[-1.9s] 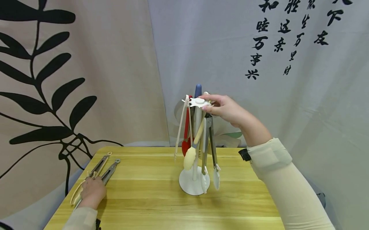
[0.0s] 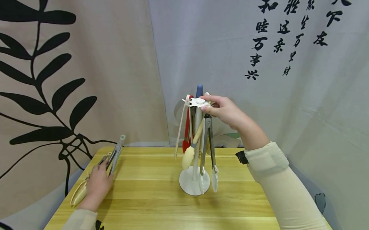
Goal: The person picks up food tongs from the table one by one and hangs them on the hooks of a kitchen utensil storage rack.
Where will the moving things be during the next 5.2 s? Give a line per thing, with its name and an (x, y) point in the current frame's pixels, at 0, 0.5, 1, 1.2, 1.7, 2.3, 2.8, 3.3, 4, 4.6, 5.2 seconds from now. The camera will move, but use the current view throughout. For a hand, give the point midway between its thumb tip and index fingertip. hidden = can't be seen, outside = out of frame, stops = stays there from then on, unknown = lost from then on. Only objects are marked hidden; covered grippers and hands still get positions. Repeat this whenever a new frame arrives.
mint green tipped steel tongs: (112, 163) (119, 156) (124, 154) (125, 153) (127, 152) (135, 147) (141, 142) (146, 139) (155, 137) (162, 133) (169, 132)
left hand: (107, 167) (115, 160) (120, 157) (122, 156) (124, 155) (132, 151) (138, 148) (143, 144) (152, 142) (159, 138) (165, 137)

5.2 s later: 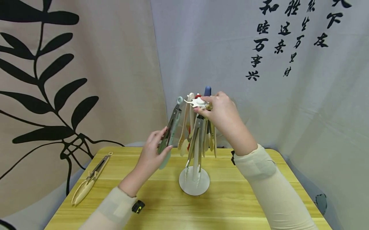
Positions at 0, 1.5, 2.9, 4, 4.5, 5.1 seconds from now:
mint green tipped steel tongs: (171, 132) (178, 134) (182, 138) stops
left hand: (167, 137) (174, 139) (176, 143) (142, 153) (126, 155) (121, 156)

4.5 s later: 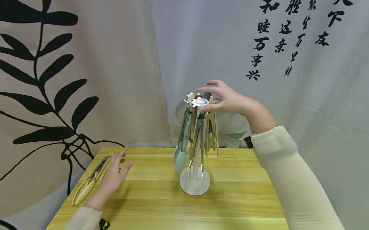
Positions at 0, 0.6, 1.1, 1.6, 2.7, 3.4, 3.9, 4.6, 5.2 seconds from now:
cream yellow steel tongs: (93, 178) (93, 178) (93, 178) (94, 175) (93, 177) (92, 178) (93, 176) (99, 166) (109, 156)
left hand: (126, 155) (121, 157) (111, 160) (95, 173) (89, 184) (83, 186) (84, 183) (90, 173) (99, 165)
right hand: (195, 100) (190, 107) (194, 106) stops

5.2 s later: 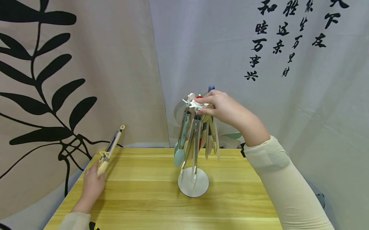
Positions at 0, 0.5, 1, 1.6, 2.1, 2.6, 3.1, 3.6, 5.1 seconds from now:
cream yellow steel tongs: (107, 157) (114, 146) (120, 137) (130, 130) (139, 128) (146, 127) (148, 126) (152, 126) (159, 131)
left hand: (97, 166) (105, 158) (113, 151) (123, 145) (131, 143) (137, 142) (139, 142) (142, 142) (146, 146)

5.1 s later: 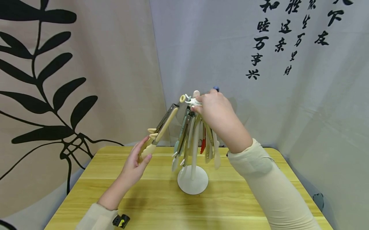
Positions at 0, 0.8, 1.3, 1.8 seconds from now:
cream yellow steel tongs: (160, 130) (166, 133) (171, 133) (176, 134)
left hand: (147, 145) (152, 148) (160, 151) (167, 152)

